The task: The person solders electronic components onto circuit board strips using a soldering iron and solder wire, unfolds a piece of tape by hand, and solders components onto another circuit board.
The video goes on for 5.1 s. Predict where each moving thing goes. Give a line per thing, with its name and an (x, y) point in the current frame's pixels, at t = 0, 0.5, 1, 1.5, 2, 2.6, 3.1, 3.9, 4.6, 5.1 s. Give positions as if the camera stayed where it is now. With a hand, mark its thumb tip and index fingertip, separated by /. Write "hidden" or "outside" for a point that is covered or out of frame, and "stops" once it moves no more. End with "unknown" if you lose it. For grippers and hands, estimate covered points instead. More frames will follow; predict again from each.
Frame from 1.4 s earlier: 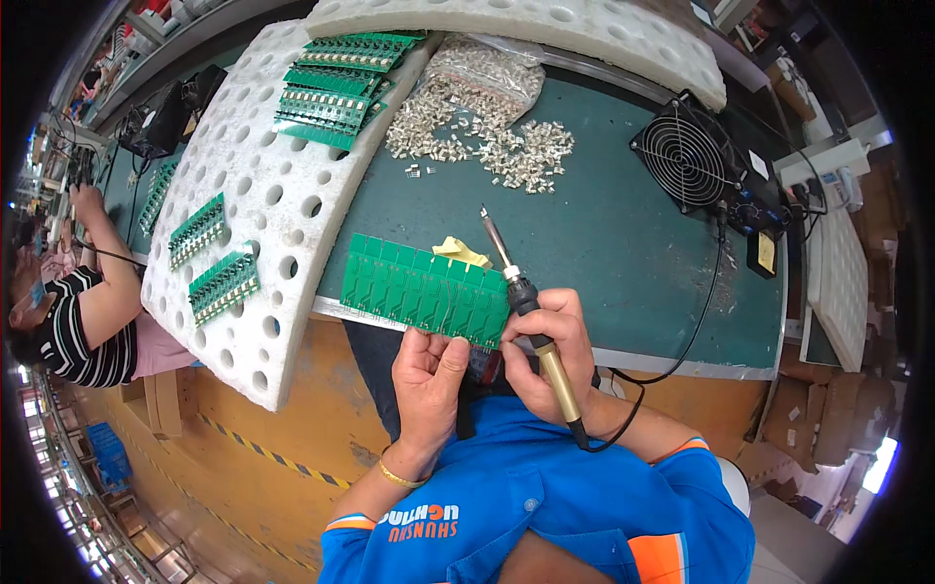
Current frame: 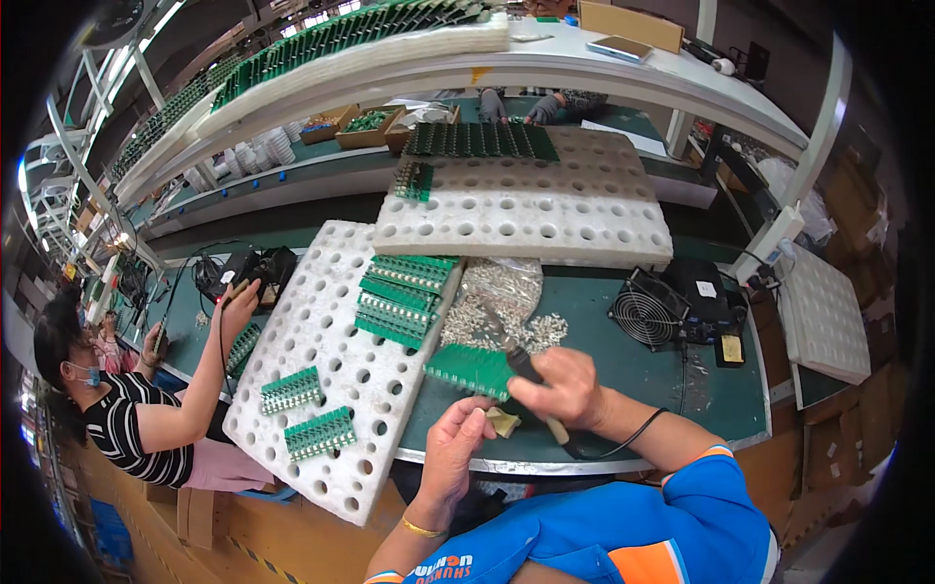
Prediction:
soldering iron: (523, 365) (573, 153) (572, 133) (526, 192) (390, 388) (338, 407) (363, 405) (589, 414) (613, 421) (614, 409)
green circuit board strip: (470, 371) (534, 144) (530, 141) (530, 141) hidden hidden hidden hidden hidden hidden
green circuit board strip: (320, 434) (320, 434) (320, 434) (320, 434) (320, 434) (318, 437) (340, 441) (531, 451) (560, 474) (552, 463)
thin solder wire: hidden hidden hidden hidden hidden hidden hidden (464, 461) (479, 452) (488, 446)
left hand: (482, 414)/(490, 404) (464, 437)/(462, 430) (479, 449)/(473, 443) (478, 444)/(476, 440) (440, 468)/(445, 464) (381, 495)/(401, 491) (373, 490)/(387, 483) (481, 480)/(472, 459) (519, 479)/(508, 468) (504, 470)/(498, 463)
right hand: (527, 392)/(517, 382) (564, 170)/(562, 160) (565, 142)/(564, 131) (523, 212)/(518, 205) (400, 417)/(387, 404) (364, 448)/(338, 425) (389, 452)/(359, 426) (576, 474)/(583, 434) (610, 479)/(606, 438) (594, 459)/(606, 423)

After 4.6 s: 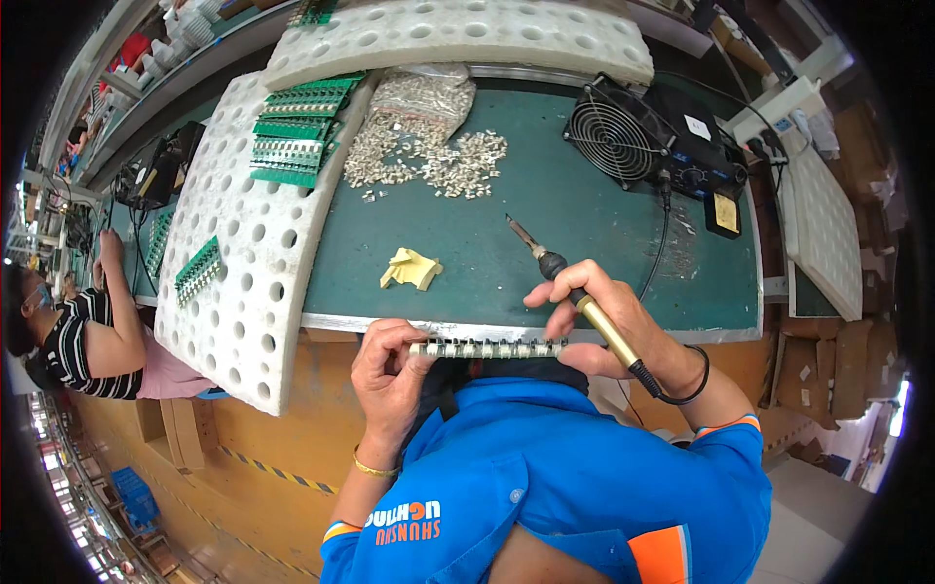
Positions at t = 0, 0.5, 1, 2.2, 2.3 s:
soldering iron: (561, 274) (564, 257) (586, 248) (581, 275) (581, 275)
green circuit board strip: (486, 347) (479, 329) (499, 308) stops
thin solder wire: (385, 313) (398, 304) (426, 296) (434, 313) (435, 313)
left hand: (436, 350)/(420, 335) (420, 337)/(414, 327) (441, 326)/(434, 318) (453, 340)/(449, 337) (453, 341)/(449, 338)
right hand: (557, 360)/(552, 298) (536, 327)/(552, 276) (556, 297)/(575, 268) (531, 322)/(561, 287) (531, 323)/(560, 287)

